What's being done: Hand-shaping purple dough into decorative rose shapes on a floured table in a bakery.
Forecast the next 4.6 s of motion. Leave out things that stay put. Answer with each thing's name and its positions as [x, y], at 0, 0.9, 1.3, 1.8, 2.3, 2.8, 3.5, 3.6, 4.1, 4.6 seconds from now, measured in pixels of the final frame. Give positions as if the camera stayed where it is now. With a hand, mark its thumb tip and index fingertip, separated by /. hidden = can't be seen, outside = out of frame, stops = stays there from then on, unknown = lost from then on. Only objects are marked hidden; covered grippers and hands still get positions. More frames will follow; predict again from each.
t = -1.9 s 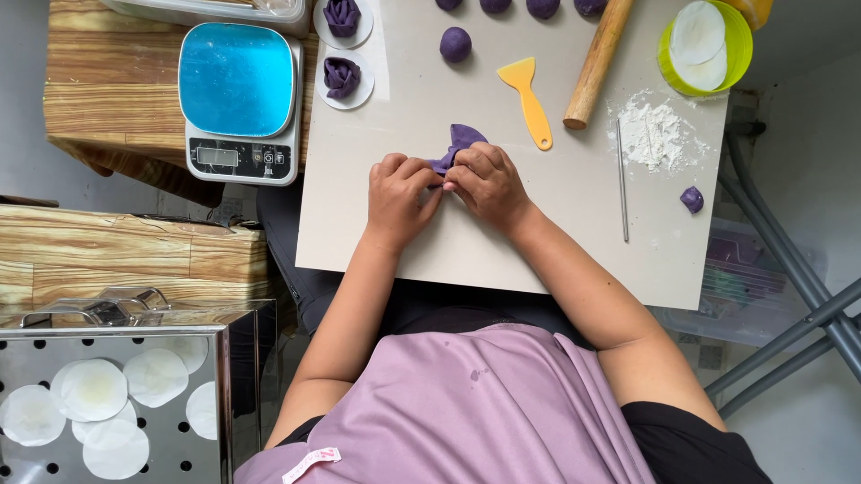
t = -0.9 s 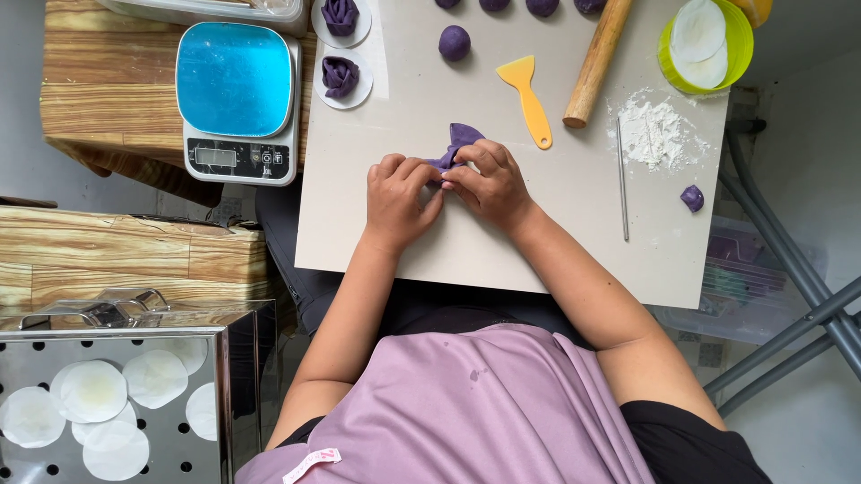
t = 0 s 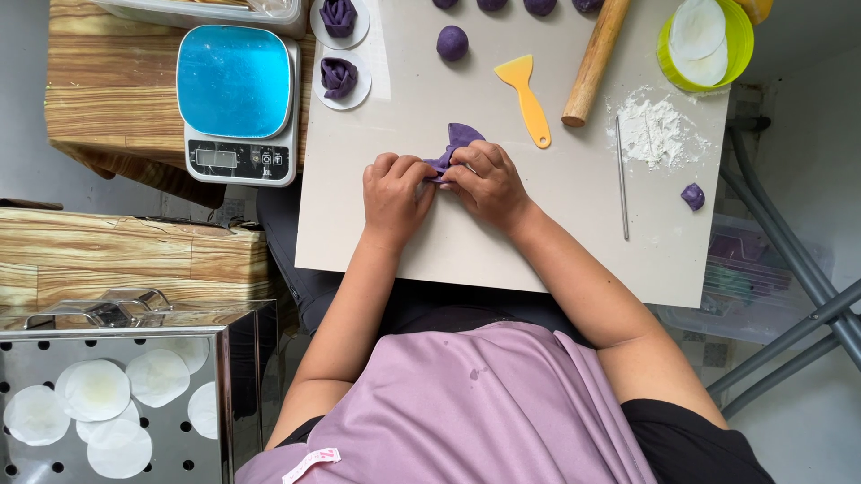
left hand: [430, 180]/[430, 176] [423, 170]/[426, 174] [419, 173]/[423, 161] [420, 167]/[423, 168] [419, 165]/[424, 164] [422, 171]/[425, 170] [422, 174]/[423, 171] [422, 173]/[423, 172] [423, 171]/[425, 176] [445, 189]/[432, 171]
right hand: [441, 182]/[450, 179] [445, 178]/[451, 175] [447, 175]/[455, 174] [448, 172]/[454, 171] [448, 170]/[456, 169] [452, 167]/[458, 166] stops

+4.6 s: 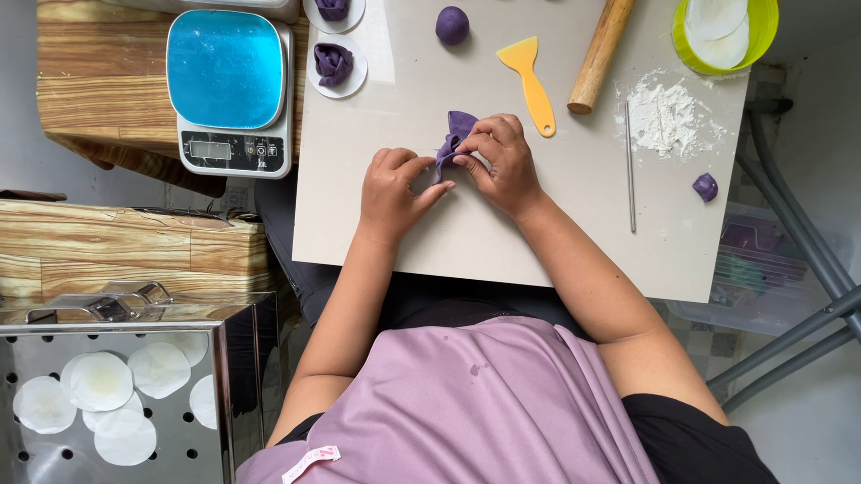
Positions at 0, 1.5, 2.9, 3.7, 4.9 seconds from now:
left hand: [445, 180]/[430, 161] [424, 159]/[430, 146] [432, 154]/[439, 148] [436, 166]/[447, 142] [454, 106]/[458, 100]
right hand: [454, 153]/[461, 151] [455, 164]/[459, 159] [471, 155]/[477, 157] [472, 148]/[473, 152] [475, 121]/[476, 107]

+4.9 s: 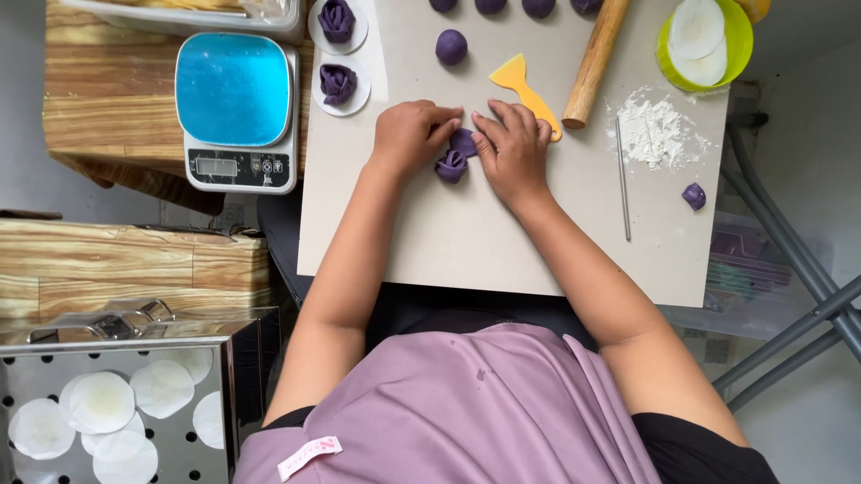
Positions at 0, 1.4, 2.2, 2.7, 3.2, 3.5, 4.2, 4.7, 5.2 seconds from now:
left hand: [455, 120]/[458, 114] [456, 141]/[452, 142] [458, 147]/[459, 134] [452, 147]/[454, 142] [451, 145]/[458, 127] [460, 142]/[456, 133] [460, 139]/[454, 137] [458, 141]/[454, 140] [453, 142]/[455, 137]
right hand: [475, 134]/[475, 121] [462, 143]/[472, 145] [460, 145]/[471, 148] [453, 148]/[461, 140] [456, 141]/[471, 150] [463, 143]/[465, 146] stops

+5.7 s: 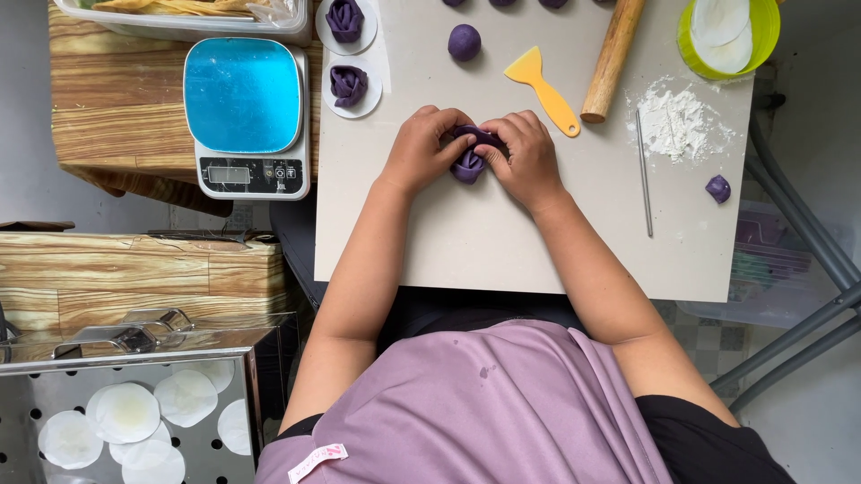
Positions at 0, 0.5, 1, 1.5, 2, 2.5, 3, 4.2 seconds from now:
left hand: [470, 138]/[469, 131] [470, 137]/[467, 125] [468, 136]/[462, 93] [467, 123]/[459, 101] [468, 136]/[472, 128] [473, 128]/[474, 126] [475, 130]/[471, 120] [469, 121]/[448, 131]
right hand: [473, 147]/[482, 131] [479, 134]/[493, 131] [475, 138]/[494, 121] [483, 131]/[497, 120] [507, 133]/[479, 136] [511, 128]/[481, 128] [506, 131]/[484, 124] [512, 127]/[504, 144]

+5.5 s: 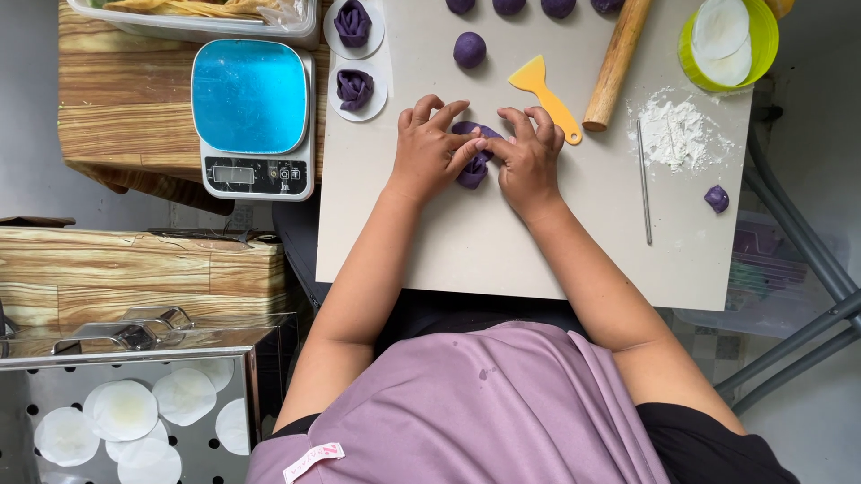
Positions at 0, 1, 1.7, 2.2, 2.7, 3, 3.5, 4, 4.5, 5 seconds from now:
left hand: [485, 141]/[479, 138] [496, 152]/[484, 124] [498, 150]/[474, 131] [495, 150]/[467, 131] [492, 143]/[461, 133] [483, 139]/[455, 135] [480, 133]/[453, 136] [459, 123]/[455, 118] [464, 127]/[466, 120] [474, 131]/[483, 115]
right hand: [513, 138]/[481, 147] [503, 137]/[483, 122] [507, 138]/[488, 131] [510, 138]/[494, 139] [503, 133]/[497, 145] [520, 137]/[498, 147] [508, 134]/[503, 147] [498, 134]/[494, 120] [487, 129]/[486, 128] [486, 127]/[490, 128]

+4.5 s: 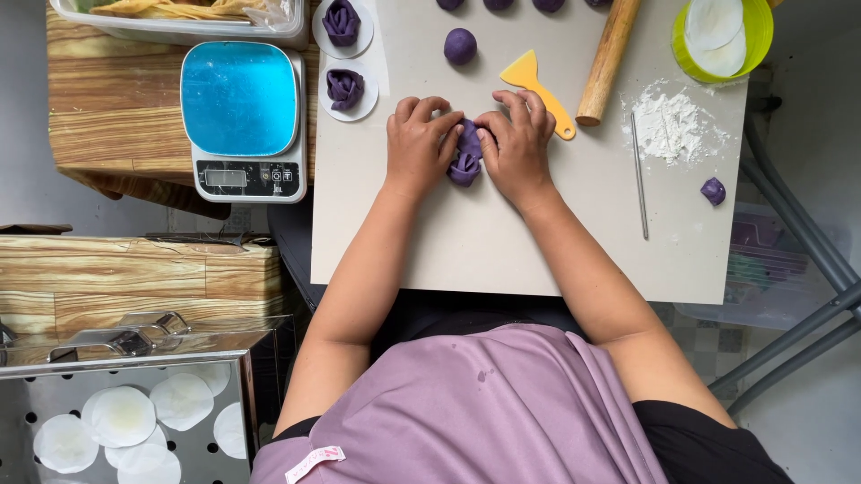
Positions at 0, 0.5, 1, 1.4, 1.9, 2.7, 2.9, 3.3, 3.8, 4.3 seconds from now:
flat purple dough petal: [468, 137] [471, 140] [469, 142] [463, 151] [459, 153] [468, 154] [469, 156] hidden hidden hidden
left hand: [457, 126]/[459, 118] [467, 129]/[476, 113] [462, 132]/[462, 138] [454, 148]/[456, 148] [439, 168]/[451, 145] [439, 171]/[455, 134] [440, 171]/[456, 135] [446, 174]/[457, 138] [439, 173]/[451, 137] [440, 174]/[456, 143]
right hand: [481, 127]/[479, 126] [479, 125]/[483, 126] [476, 136]/[488, 140] [472, 151]/[477, 149] [466, 152]/[469, 143] [487, 156]/[485, 145] [485, 158]/[486, 151] [477, 172]/[485, 167] [479, 167]/[488, 160] [482, 163]/[490, 158]

